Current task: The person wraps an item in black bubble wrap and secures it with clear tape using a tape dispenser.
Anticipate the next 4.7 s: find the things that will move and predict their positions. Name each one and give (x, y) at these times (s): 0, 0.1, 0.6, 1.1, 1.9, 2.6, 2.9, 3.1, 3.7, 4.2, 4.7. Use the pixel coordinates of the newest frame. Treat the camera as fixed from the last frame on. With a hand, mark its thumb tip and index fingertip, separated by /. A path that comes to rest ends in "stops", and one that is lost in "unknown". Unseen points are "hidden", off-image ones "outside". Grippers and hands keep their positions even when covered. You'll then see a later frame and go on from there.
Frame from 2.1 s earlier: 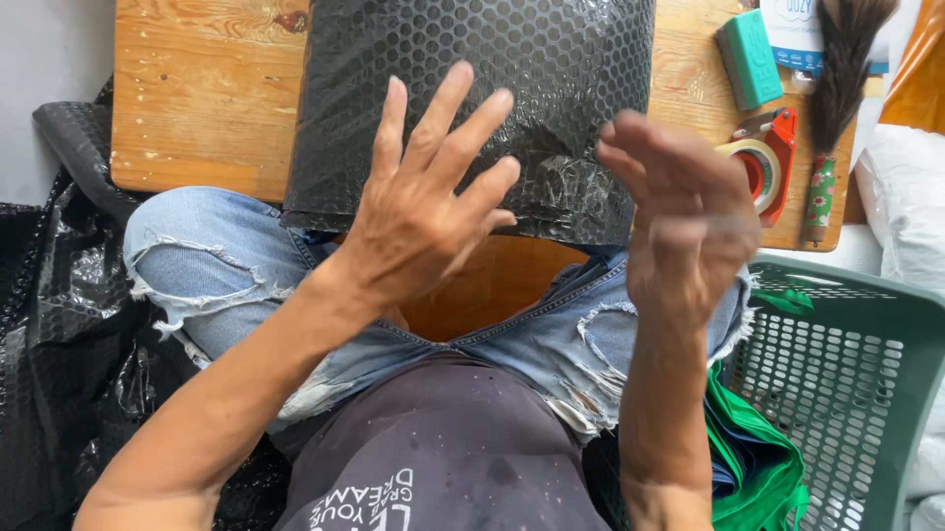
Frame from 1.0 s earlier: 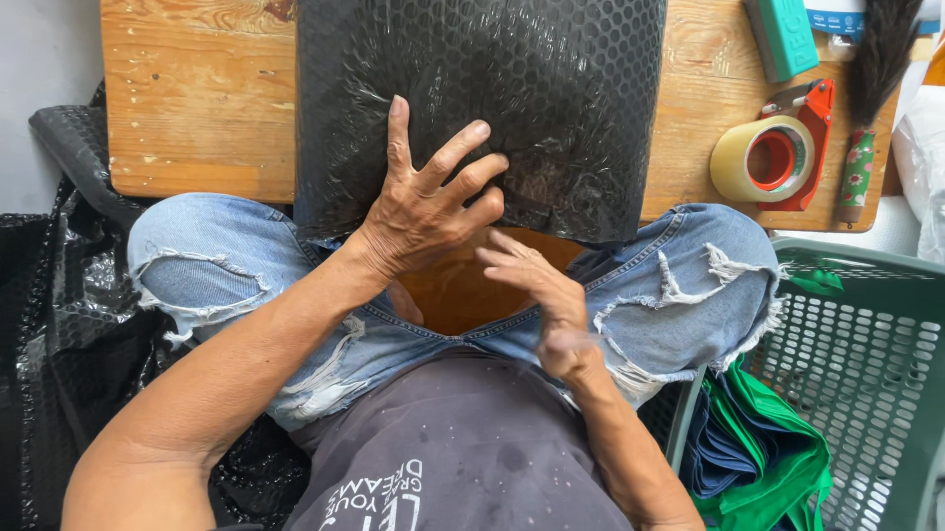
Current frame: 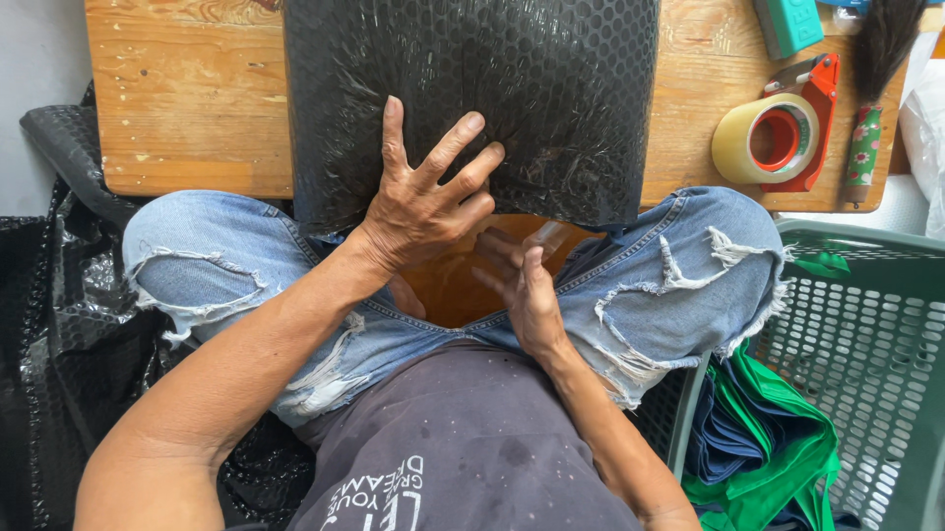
black bubble-wrapped package: (470, 91) (471, 92) (474, 92) (474, 90) (480, 75) (481, 59) (479, 62) (485, 65) (488, 68) (484, 72) (480, 83)
strip of clear tape: (542, 240) (550, 225) (551, 214) (546, 222) (493, 207) (477, 216) (471, 219) hidden hidden hidden (502, 221)
left hand: (484, 180)/(476, 200) (488, 177)/(478, 198) (493, 181)/(478, 199) (493, 182)/(483, 188) (495, 171)/(482, 192) (497, 160)/(493, 181) (494, 160)/(493, 180) (494, 163)/(494, 178) (500, 174)/(492, 181) (494, 171)/(491, 182) (492, 173)/(487, 187)
right hand: (540, 248)/(481, 235) (545, 238)/(487, 219) (545, 223)/(513, 214) (536, 239)/(499, 212) (490, 217)/(496, 205) (473, 178)/(482, 162) (471, 185)/(482, 165) (474, 186)/(483, 163) (501, 207)/(507, 157) (485, 207)/(491, 193) (488, 220)/(512, 205)

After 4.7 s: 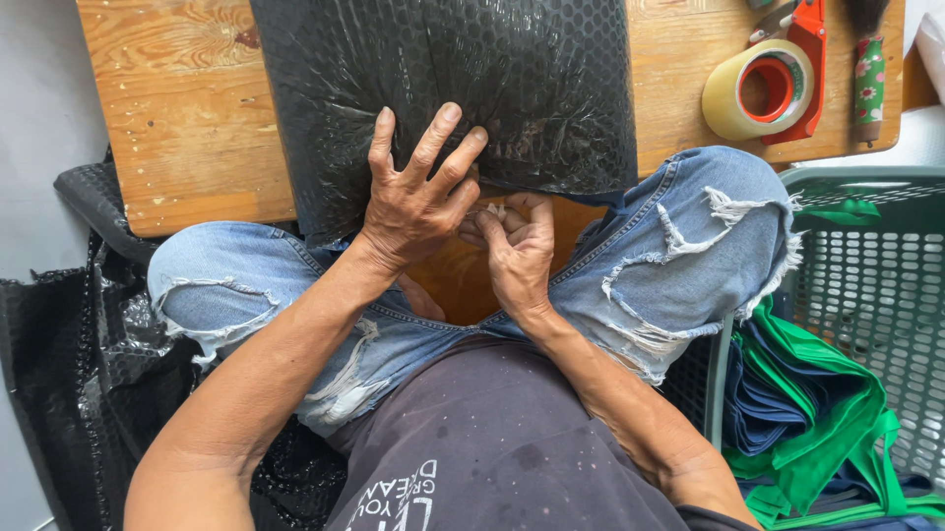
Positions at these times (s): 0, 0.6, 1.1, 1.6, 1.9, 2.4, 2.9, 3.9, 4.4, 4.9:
black bubble-wrapped package: (450, 81) (443, 93) (443, 89) (439, 91) (440, 93) (436, 94) (439, 91) stops
left hand: (474, 166)/(472, 180) (464, 168)/(464, 184) (461, 164)/(468, 177) (462, 161)/(471, 166) (454, 166)/(464, 180) (447, 172)/(470, 158) (484, 173)/(465, 163) (447, 144)/(453, 171) (450, 136)/(453, 159) (451, 133)/(450, 163)
right hand: (481, 213)/(503, 196) (492, 211)/(483, 206) (502, 193)/(479, 190) (491, 193)/(478, 194) (493, 183)/(486, 187) (488, 181)/(481, 184) (488, 162)/(490, 164) (489, 134)/(539, 99) (506, 151)/(538, 79) (477, 168)/(546, 68)

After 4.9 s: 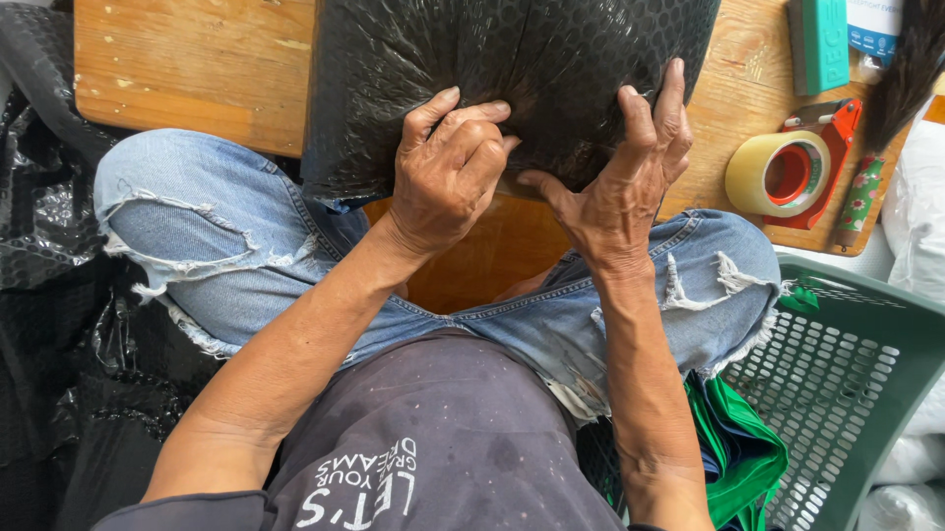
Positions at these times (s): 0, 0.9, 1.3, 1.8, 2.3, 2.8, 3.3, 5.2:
black bubble-wrapped package: (506, 71) (474, 63) (476, 55) (470, 43) (467, 40) (466, 43) (464, 42) outside
left hand: (508, 128)/(496, 158) (504, 164)/(495, 152) (515, 148)/(488, 117) (497, 134)/(481, 106) (519, 164)/(505, 147) (494, 143)/(470, 168) (485, 139)/(463, 116) (390, 102)/outside
right hand: (513, 168)/(625, 93) (529, 104)/outside (532, 103)/outside (523, 102)/(643, 2) (519, 109)/(639, 7) stops

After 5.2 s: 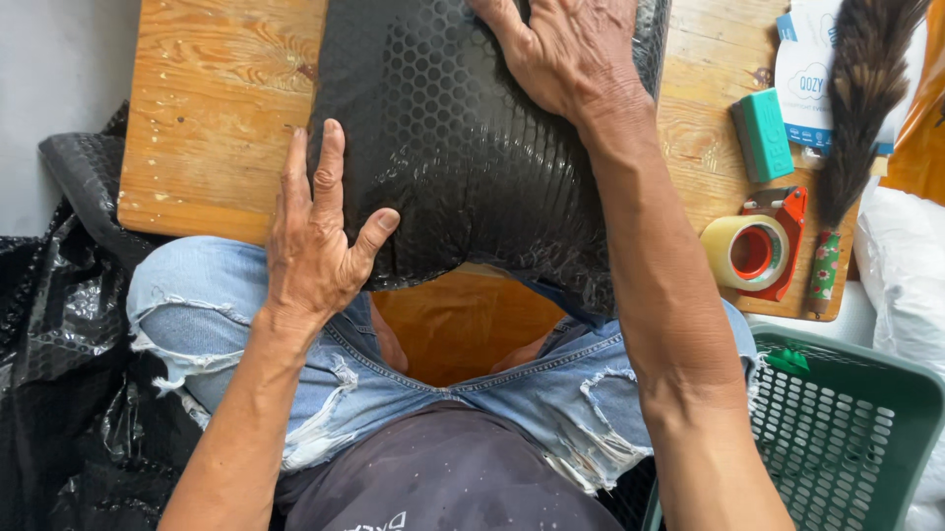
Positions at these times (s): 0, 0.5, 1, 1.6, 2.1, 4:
black bubble-wrapped package: (480, 125) (469, 131) (483, 131) (509, 132) (502, 122) (496, 136)
left hand: (392, 211)/(333, 124) (385, 204)/(332, 118) (404, 143)/(333, 56) (450, 96)/outside (513, 52)/outside unknown

